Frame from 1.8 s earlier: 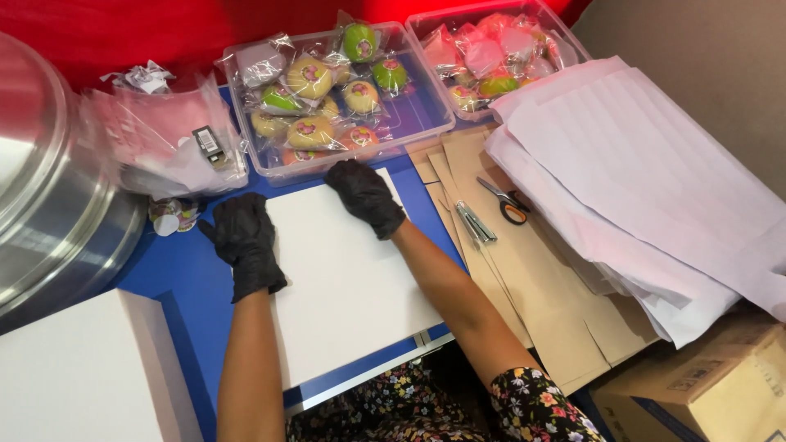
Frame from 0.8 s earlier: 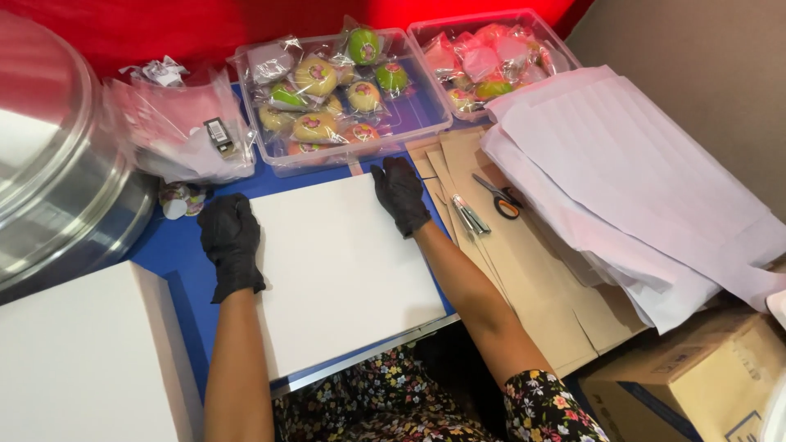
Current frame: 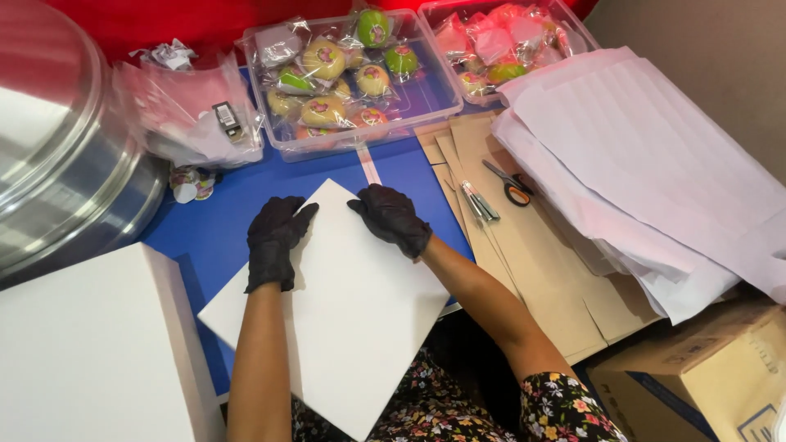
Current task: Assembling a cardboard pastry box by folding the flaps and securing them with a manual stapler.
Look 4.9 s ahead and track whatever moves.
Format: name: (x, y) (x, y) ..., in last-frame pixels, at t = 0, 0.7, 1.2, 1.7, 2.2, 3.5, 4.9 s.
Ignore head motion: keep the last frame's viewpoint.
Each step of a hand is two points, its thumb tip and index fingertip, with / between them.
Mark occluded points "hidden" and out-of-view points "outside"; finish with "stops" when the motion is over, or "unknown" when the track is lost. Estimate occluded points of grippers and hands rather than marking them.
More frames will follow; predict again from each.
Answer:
shallow white cardboard box with brown interior: (329, 301) (373, 262) (370, 266) (372, 267) (369, 257) (358, 252) (355, 252)
left hand: (317, 205)/(301, 202) (293, 206)/(286, 188) (285, 188)/(284, 184) (326, 196)/(315, 193) (309, 204)/(286, 200) (268, 210)/(255, 199) (270, 192)/(272, 187)
right hand: (349, 206)/(354, 203) (290, 198)/(287, 193) (385, 168)/(391, 166) (362, 177)/(369, 175) (387, 147)/(398, 140) (298, 180)/(300, 170) (373, 161)/(376, 156)

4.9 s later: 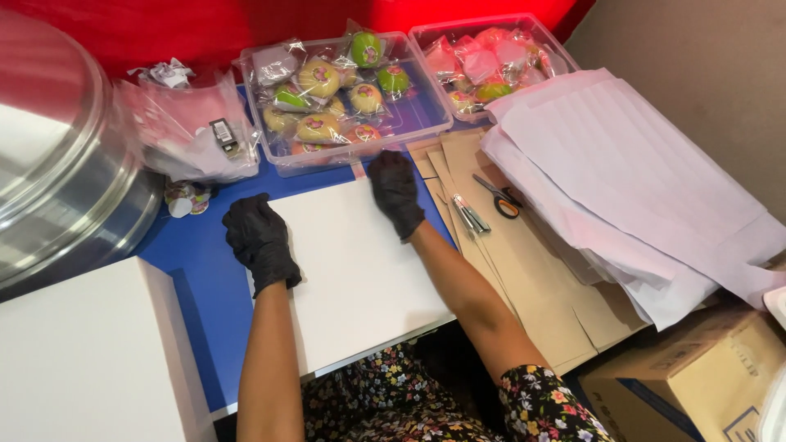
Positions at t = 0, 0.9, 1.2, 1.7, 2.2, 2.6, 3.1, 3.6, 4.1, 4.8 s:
shallow white cardboard box with brown interior: (350, 264) (348, 267) (372, 303) (377, 303) (345, 302) (339, 257) stops
left hand: (267, 205)/(268, 200) (243, 229)/(248, 245) (283, 226)/(273, 234) (309, 211)/(307, 205) (266, 209)/(259, 217) (241, 195)/(245, 192) (275, 211)/(268, 183) (306, 218)/(287, 187) (320, 221)/(303, 192) (301, 250)/(279, 215)
right hand: (367, 175)/(370, 170) (343, 156)/(357, 148) (271, 204)/(270, 198) (311, 211)/(315, 208) (380, 208)/(397, 212) (380, 150)/(385, 147) (336, 185)/(330, 171) (328, 204)/(335, 174) (338, 210)/(351, 178) (360, 201)/(368, 172)

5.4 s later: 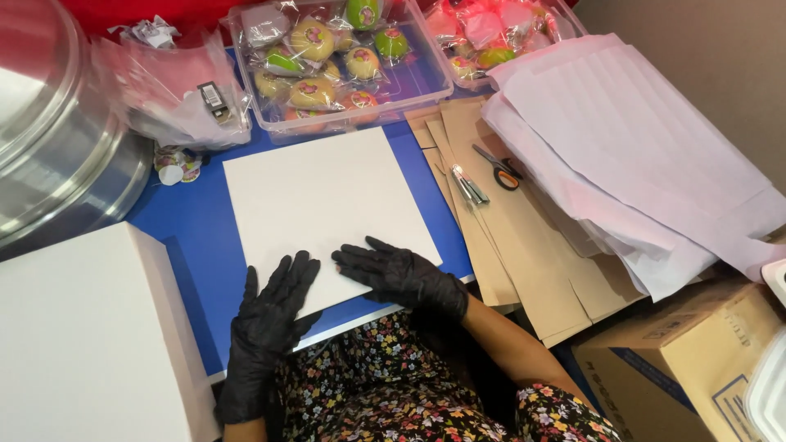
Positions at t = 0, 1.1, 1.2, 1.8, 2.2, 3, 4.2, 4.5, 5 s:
shallow white cardboard box with brown interior: (327, 216) (321, 211) (326, 211) (328, 211) (310, 213) (310, 223) (312, 258) (334, 224) (332, 220)
left hand: (318, 311)/(315, 266) (301, 306)/(299, 281) (306, 309)/(302, 279) (303, 299)/(300, 272) (341, 294)/(340, 263) (354, 319)/(350, 275) (253, 284)/(201, 274) (275, 214)/(266, 188) (332, 328)/(323, 286)
right hand: (364, 294)/(338, 268) (403, 271)/(388, 248) (381, 290)/(367, 250) (384, 276)/(375, 252) (363, 287)/(355, 271) (380, 346)/(350, 289) (390, 231)/(397, 204) (399, 235)/(413, 207) (339, 326)/(319, 284)

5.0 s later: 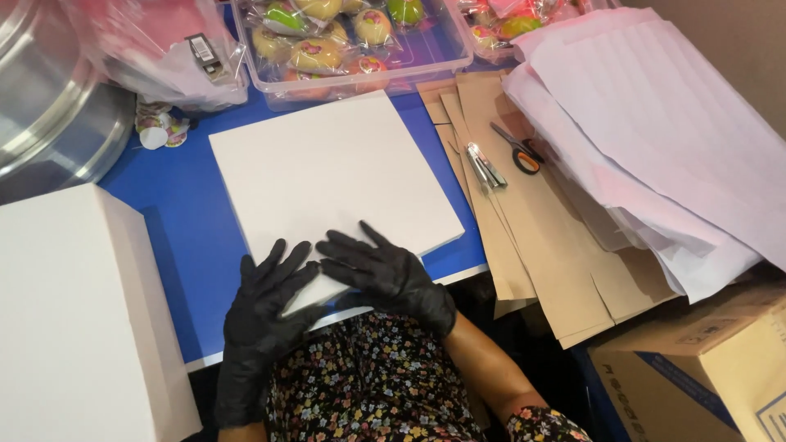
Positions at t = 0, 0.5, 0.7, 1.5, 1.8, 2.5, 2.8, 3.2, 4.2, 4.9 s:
shallow white cardboard box with brown interior: (332, 193) (327, 188) (295, 187) (288, 195) (290, 191) (294, 197) (324, 214) (316, 223) (332, 211) (294, 154)
left hand: (326, 313)/(319, 266) (295, 296)/(292, 265) (349, 273)/(339, 233) (345, 271)/(339, 243) (356, 270)/(325, 210) (287, 251)/(229, 211) (283, 229)/(239, 196) (269, 250)/(221, 217) (326, 298)/(319, 243) (477, 119)/(500, 96)
right hand: (335, 311)/(314, 263) (415, 253)/(405, 232) (359, 277)/(346, 249) (374, 245)/(390, 199) (337, 273)/(319, 226) (374, 236)/(373, 191) (415, 303)/(398, 267) (372, 328)/(349, 281) (404, 286)/(394, 267) (488, 177)/(545, 149)

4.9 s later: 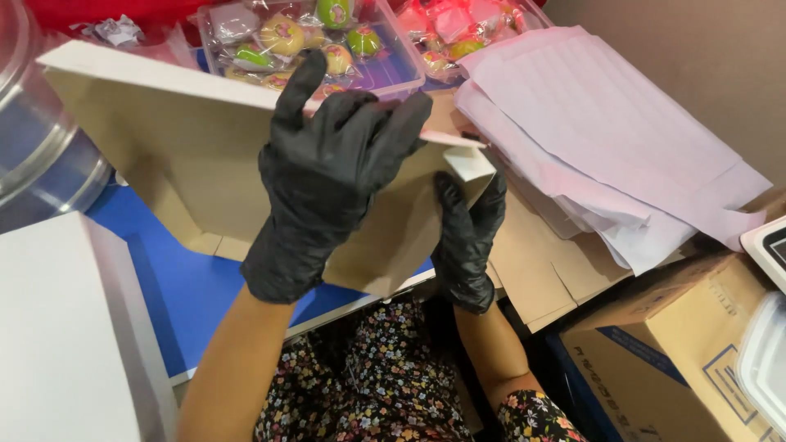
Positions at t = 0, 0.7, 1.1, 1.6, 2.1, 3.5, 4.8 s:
shallow white cardboard box with brown interior: (264, 166) (320, 323) (323, 334) (325, 335) (325, 338) stops
small metal stapler: (446, 173) (446, 173) (446, 173) (446, 173) (446, 173) (439, 164) (373, 188)
left hand: (412, 121)/(426, 100) (347, 196)/(339, 189) (354, 206)/(354, 202) (346, 207)/(349, 203) (357, 215)/(352, 199) (360, 221)/(362, 200) (358, 219)/(353, 214)
right hand: (441, 176)/(486, 147) (384, 213)/(386, 180) (374, 218)/(367, 198) (369, 216)/(362, 202) (362, 208)/(359, 201) (415, 180)/(419, 169) (366, 206)/(364, 180)

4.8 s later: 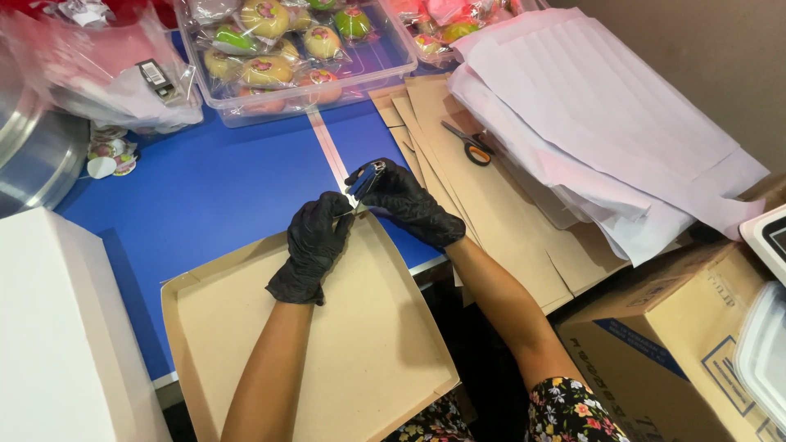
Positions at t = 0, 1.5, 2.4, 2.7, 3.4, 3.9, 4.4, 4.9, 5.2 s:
small metal stapler: (365, 183) (357, 195) (356, 195) (358, 196) (363, 195) (363, 199) (361, 203) (357, 199) (358, 194)
left hand: (350, 213)/(345, 208) (364, 219)/(345, 191) (367, 218)/(354, 191) (365, 215)/(355, 192) (360, 217)/(346, 202) (359, 220)/(351, 201) (345, 224)/(338, 178) (350, 222)/(344, 186) (348, 224)/(348, 191)
right hand: (358, 201)/(355, 173) (353, 203)/(352, 189) (356, 204)/(352, 195) (353, 203)/(350, 192) (353, 206)/(351, 196) (348, 209)/(353, 203) (350, 213)/(351, 204) (349, 217)/(347, 196) (349, 211)/(350, 191)

